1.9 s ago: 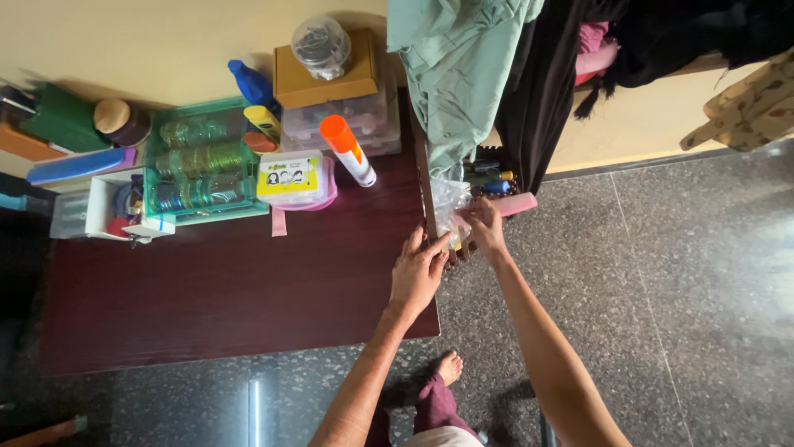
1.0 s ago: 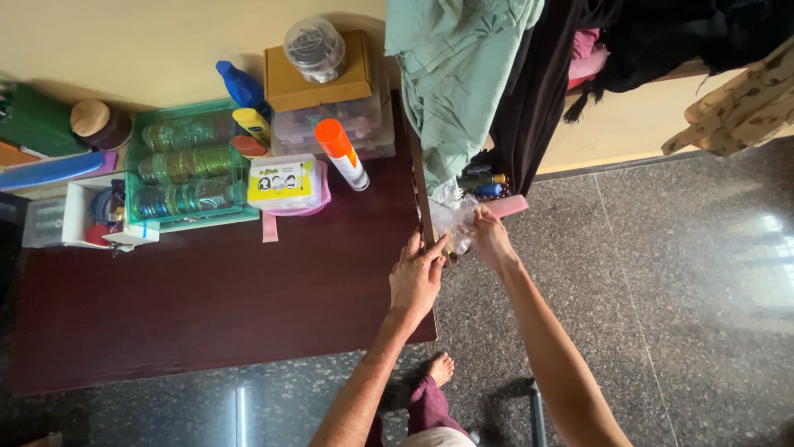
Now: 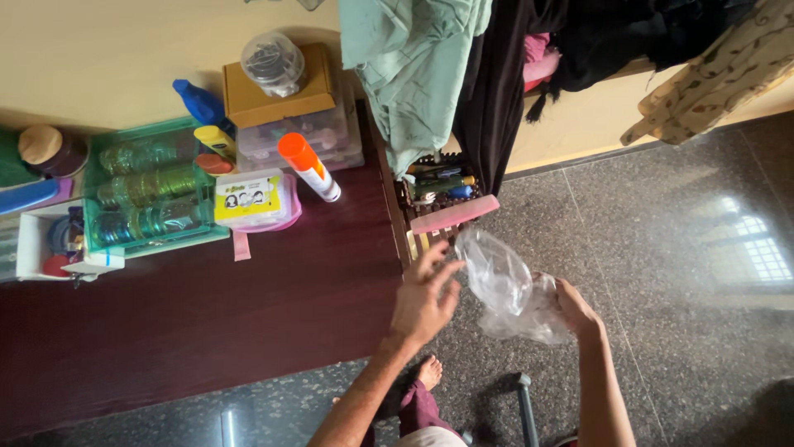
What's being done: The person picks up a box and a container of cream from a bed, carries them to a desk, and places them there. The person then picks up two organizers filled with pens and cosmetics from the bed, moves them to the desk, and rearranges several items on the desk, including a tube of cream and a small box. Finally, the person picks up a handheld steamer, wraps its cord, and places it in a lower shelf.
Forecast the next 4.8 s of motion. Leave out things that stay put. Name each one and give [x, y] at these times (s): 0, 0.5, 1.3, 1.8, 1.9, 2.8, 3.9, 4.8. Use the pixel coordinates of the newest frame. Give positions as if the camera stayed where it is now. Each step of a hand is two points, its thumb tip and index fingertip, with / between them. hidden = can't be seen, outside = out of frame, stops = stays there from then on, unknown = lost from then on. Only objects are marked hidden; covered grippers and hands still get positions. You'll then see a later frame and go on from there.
clear plastic bag: [511, 292] [495, 294] [287, 355] outside outside outside outside outside
left hand: [451, 278]/[456, 261] [501, 336]/[483, 247] [294, 343]/[281, 316] outside outside outside outside outside
right hand: [538, 282]/[524, 287] [501, 272]/[487, 266] [297, 442]/[301, 295] outside outside outside outside outside

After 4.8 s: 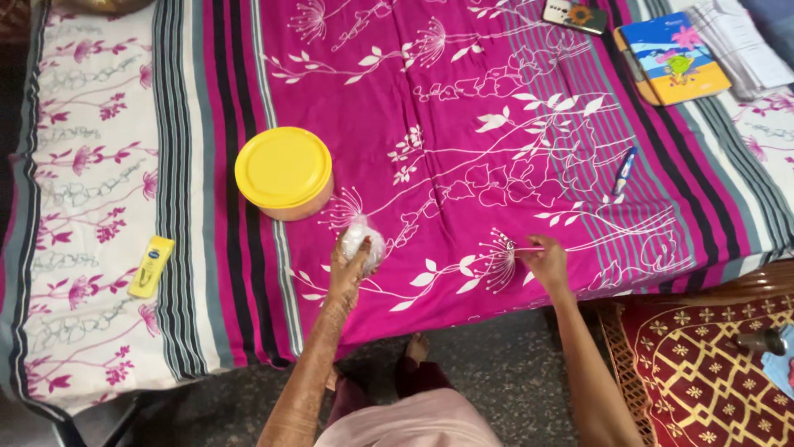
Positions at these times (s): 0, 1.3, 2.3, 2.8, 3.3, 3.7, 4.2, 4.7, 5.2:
clear plastic bag: [361, 241] [317, 244] [174, 341] [106, 403] outside [95, 418] [152, 321] [184, 306] [120, 361]
yellow cream tube: [151, 267] [151, 267] [151, 267] [151, 267] [157, 259] [166, 260] [174, 297] [204, 295] [138, 347]
left hand: [368, 242]/[355, 225] [296, 244]/[324, 219] [147, 344]/[165, 321] [84, 410]/[106, 379] outside [74, 424]/[95, 393] [133, 322]/[164, 299] [163, 304]/[195, 272] [100, 357]/[134, 325]
right hand: [519, 248]/[523, 232] [365, 232]/[359, 225] [220, 324]/[212, 316] [224, 277]/[227, 279] [154, 255]/[185, 260] [167, 247]/[182, 255] [179, 289]/[216, 289] [263, 233]/[272, 245] [307, 194]/[323, 200]

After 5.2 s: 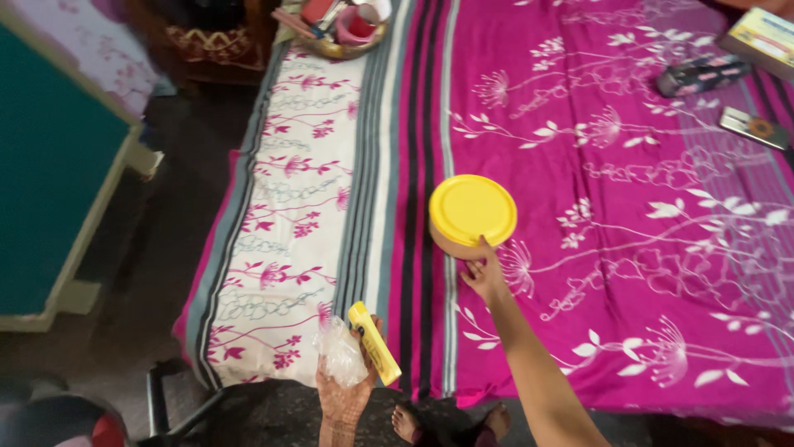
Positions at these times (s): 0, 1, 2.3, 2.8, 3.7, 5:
clear plastic bag: [340, 351] outside outside outside outside hidden
yellow cream tube: [375, 344] outside outside outside outside hidden
round container with yellow lid: [473, 216] [250, 347] outside outside outside hidden
left hand: [325, 343]/[356, 321] outside outside outside outside unknown
right hand: [483, 238]/[482, 247] [308, 332]/[292, 330] outside outside outside unknown

